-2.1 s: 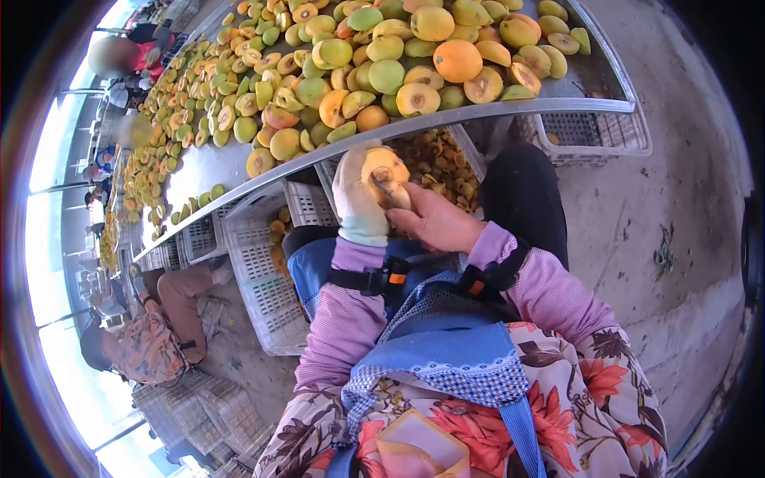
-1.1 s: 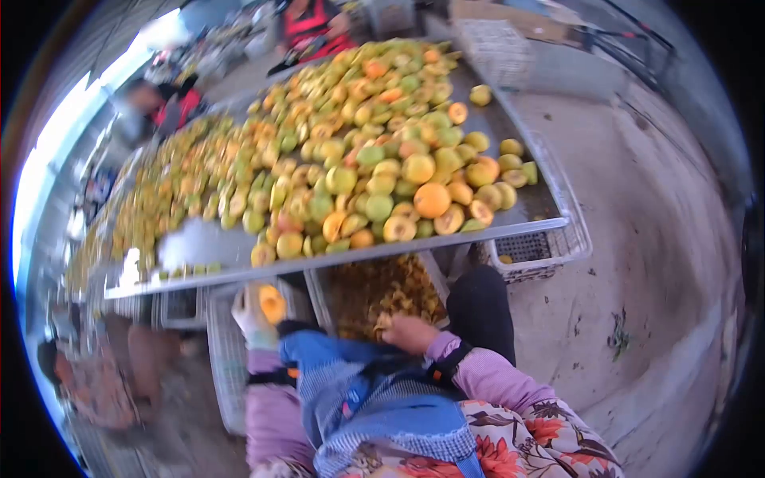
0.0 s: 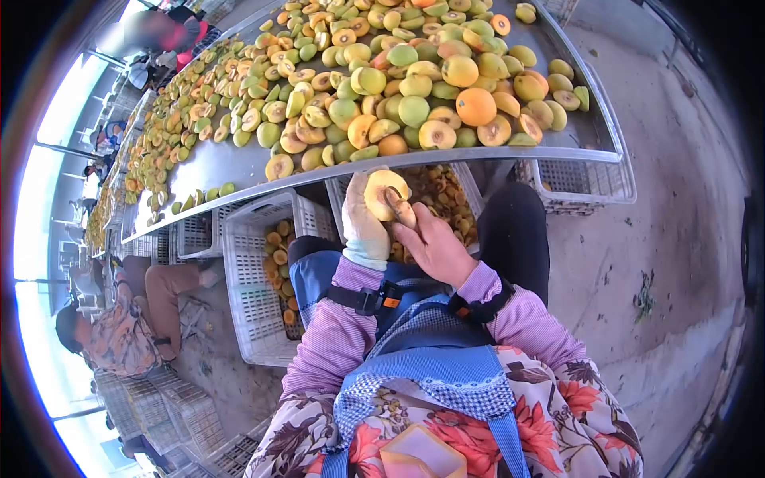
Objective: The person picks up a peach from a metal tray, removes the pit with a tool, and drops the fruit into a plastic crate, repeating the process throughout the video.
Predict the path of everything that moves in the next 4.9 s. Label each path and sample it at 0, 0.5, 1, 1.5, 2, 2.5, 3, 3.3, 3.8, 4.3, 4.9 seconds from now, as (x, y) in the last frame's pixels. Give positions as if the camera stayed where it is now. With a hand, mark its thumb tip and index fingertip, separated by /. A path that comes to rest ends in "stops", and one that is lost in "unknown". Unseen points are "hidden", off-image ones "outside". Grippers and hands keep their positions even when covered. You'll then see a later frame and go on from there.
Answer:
wooden-handled pitting tool: (400, 208) (412, 208) (411, 209) (415, 225) (412, 231) (409, 226) (387, 211) (401, 210) (411, 208) (410, 216) (406, 222)
peach half: (386, 195) (399, 197) (400, 195) (407, 209) (347, 205) hidden hidden hidden hidden hidden hidden
peach half: (280, 167) (280, 167) (280, 167) (280, 167) (280, 167) (284, 163) (366, 196) (387, 199) (402, 194) (402, 199) (395, 206)
left hand: (351, 175)/(380, 172) (363, 172)/(403, 172) (369, 173)/(397, 173) (406, 182)/(413, 192) (320, 181)/(339, 180) (288, 158)/(268, 156) (338, 180)/(359, 173) (361, 189)/(383, 179) (366, 179)/(394, 173) (376, 177)/(393, 179) (365, 182)/(383, 179)
right hand: (398, 230)/(411, 223) (413, 229)/(425, 215) (406, 232)/(409, 230) (413, 244)/(420, 250) (418, 252)/(423, 262) (410, 239)/(424, 230) (384, 231)/(399, 224) (397, 231)/(414, 225) (409, 229)/(425, 222) (407, 237)/(415, 225) (404, 245)/(405, 246)

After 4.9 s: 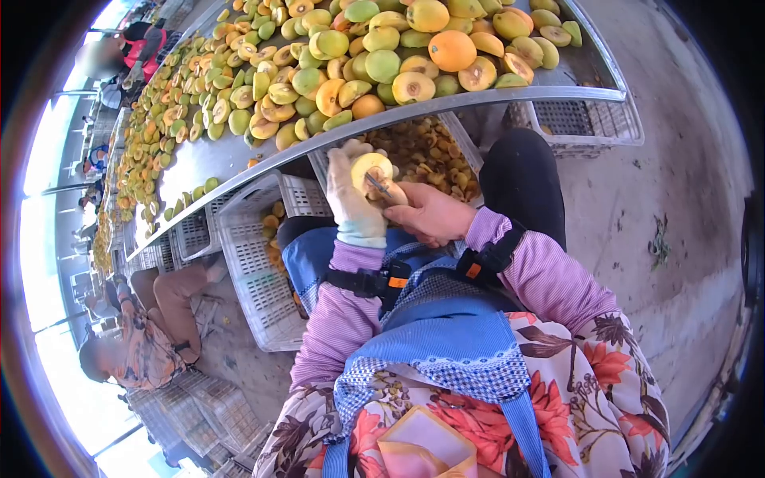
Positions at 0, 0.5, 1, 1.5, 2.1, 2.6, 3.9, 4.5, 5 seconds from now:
wooden-handled pitting tool: (387, 189) (394, 187) (392, 195) (414, 183) (386, 156) (394, 166) (389, 180) (385, 187) (388, 197)
peach half: (331, 97) (331, 97) (331, 97) (331, 97) (335, 130) (379, 152) (359, 174) (368, 184) (371, 186)
left hand: (333, 153)/(356, 145) (363, 142)/(377, 146) (361, 139)/(387, 144) (266, 127)/(254, 121) (310, 136)/(321, 115) (337, 141)/(362, 126) (327, 174)/(360, 156) (330, 171)/(368, 157) (332, 167)/(356, 162)
right hand: (388, 216)/(391, 215) (395, 212)/(397, 206) (400, 209)/(410, 224) (412, 204)/(423, 189) (383, 180)/(397, 179) (391, 192)/(408, 178) (388, 205)/(401, 193) (396, 207)/(406, 187) (394, 221)/(393, 204)

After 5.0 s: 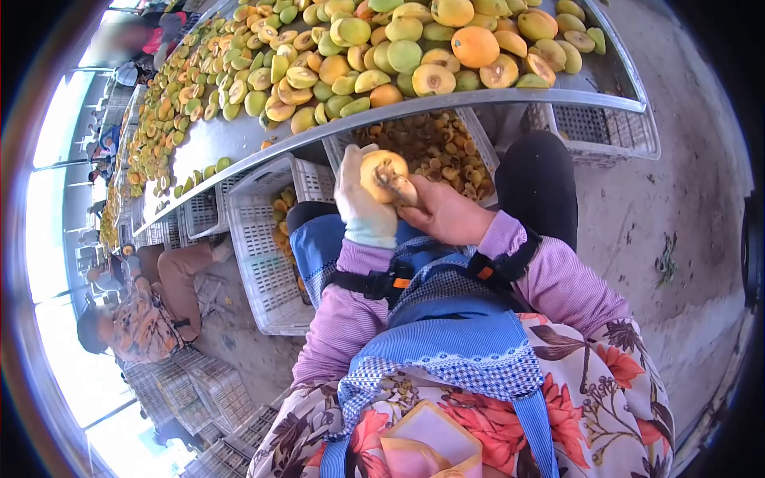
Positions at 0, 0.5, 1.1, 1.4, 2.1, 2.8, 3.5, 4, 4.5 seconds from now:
wooden-handled pitting tool: (400, 188) (408, 189) (417, 198) (417, 195) (421, 191) (416, 163) (406, 171) (410, 175) (408, 181)
peach half: (385, 176) (397, 177) (404, 166) (407, 167) (262, 186) hidden hidden hidden hidden
peach half: (294, 93) (294, 93) (294, 93) (294, 93) (294, 93) (297, 100) (393, 160) stops
left hand: (346, 153)/(371, 150) (369, 147)/(390, 145) (408, 156)/(412, 143) (401, 151)/(409, 140) (246, 164)/(246, 164) (302, 101)/(284, 91) (359, 151)/(380, 141) (354, 151)/(385, 141) (356, 144)/(382, 135)
right hand: (405, 212)/(406, 195) (413, 211)/(412, 197) (413, 217)/(420, 224) (413, 213)/(425, 218) (421, 208)/(431, 194) (422, 182)/(433, 172) (411, 197)/(425, 187) (412, 198)/(425, 188) (408, 206)/(416, 187)

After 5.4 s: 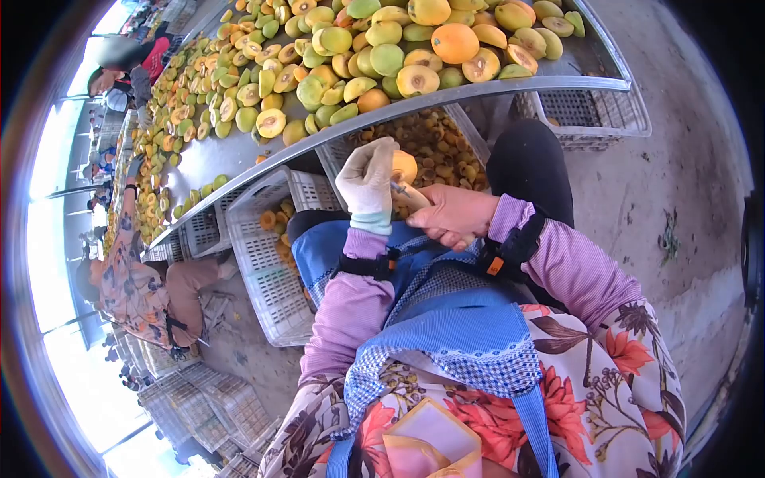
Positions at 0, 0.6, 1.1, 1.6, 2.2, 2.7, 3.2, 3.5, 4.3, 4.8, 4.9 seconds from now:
wooden-handled pitting tool: (410, 197) (398, 201) (405, 182) (400, 144) (408, 176) (400, 188) (405, 192) (403, 174) (369, 266) (372, 197) (379, 190)
peach half: (402, 167) (318, 176) hidden hidden hidden hidden hidden hidden hidden hidden hidden
peach half: (270, 122) (270, 122) (270, 119) (357, 157) (391, 178) (385, 184) (387, 183) (402, 191) (325, 218) (354, 194) (360, 187)
left hand: (383, 145)/(389, 142) (277, 162)/(304, 149) (276, 119)/(256, 114) (357, 155)/(352, 136) (345, 163)/(382, 148) (331, 174)/(379, 157) (365, 160)/(381, 164) (384, 171)/(397, 168) (290, 203)/(313, 193) (316, 183)/(345, 166) (324, 176)/(351, 159)
right hand: (410, 222)/(414, 224) (417, 222)/(418, 231) (413, 202)/(423, 188) (392, 165)/(401, 163) (411, 199)/(426, 184) (417, 215)/(422, 198) (419, 213)/(421, 192) (412, 191)/(403, 173) (377, 285)/(369, 262) (377, 222)/(387, 203) (384, 215)/(394, 196)

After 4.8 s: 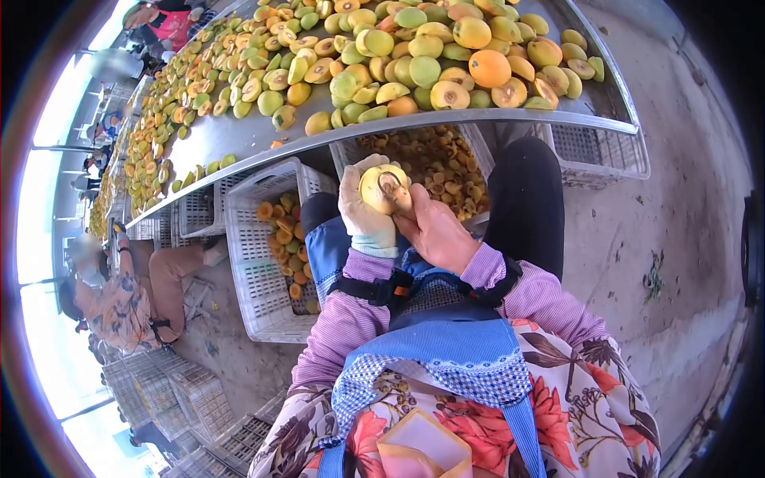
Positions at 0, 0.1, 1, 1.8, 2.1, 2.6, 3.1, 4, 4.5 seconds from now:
wooden-handled pitting tool: (398, 195) (406, 190) (434, 201) (429, 223) (426, 227) (418, 209) (441, 200) (413, 176) (415, 179)
peach half: (384, 188) (392, 182) (424, 192) (418, 207) (418, 200) (389, 188) hidden hidden hidden
peach half: (343, 87) (343, 87) (343, 87) (343, 87) (343, 87) (343, 87) (340, 88) (393, 172) (398, 169)
left hand: (347, 171)/(377, 161) (357, 165)/(385, 155) (421, 159)/(431, 163) (418, 177)/(424, 180) (407, 177)/(412, 176) (364, 169)/(377, 169) (340, 78)/(314, 82) (348, 154)/(393, 144) (347, 152)/(399, 142)
right hand: (398, 220)/(411, 203) (406, 214)/(419, 197) (441, 223)/(433, 206) (436, 249)/(437, 243) (427, 253)/(426, 250) (435, 227)/(441, 214) (452, 223)/(452, 207) (414, 202)/(427, 188) (420, 206)/(426, 190)

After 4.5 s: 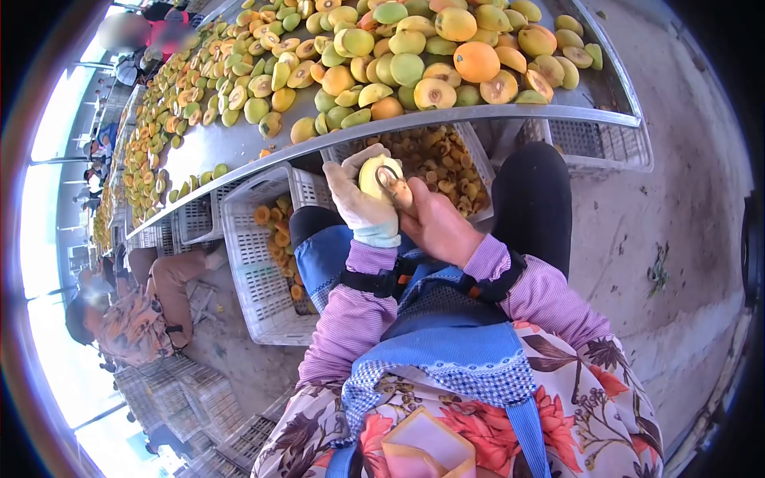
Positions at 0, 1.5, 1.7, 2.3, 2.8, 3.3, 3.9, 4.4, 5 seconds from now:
wooden-handled pitting tool: (397, 189) (413, 218) (419, 224) (421, 228) (427, 185) (430, 213) (396, 183) (402, 184) (395, 197)
peach half: (380, 178) (406, 189) (392, 199) (412, 208) (300, 181) hidden hidden hidden hidden
peach half: (304, 130) (304, 130) (304, 130) (304, 130) (304, 130) (312, 122) (346, 153) (389, 174) (375, 187)
left hand: (322, 169)/(378, 151) (396, 167)/(406, 170) (412, 186)/(418, 181) (399, 181)/(414, 184) (270, 168)/(287, 160) (318, 128)/(304, 112) (312, 138)/(349, 130) (362, 154)/(393, 148) (341, 178)/(377, 162)
right hand: (404, 217)/(409, 199) (407, 242)/(411, 236) (417, 251)/(420, 242) (426, 251)/(426, 232) (431, 208)/(442, 195) (435, 226)/(439, 213) (396, 206)/(408, 201) (403, 208)/(416, 192) (396, 221)/(402, 205)

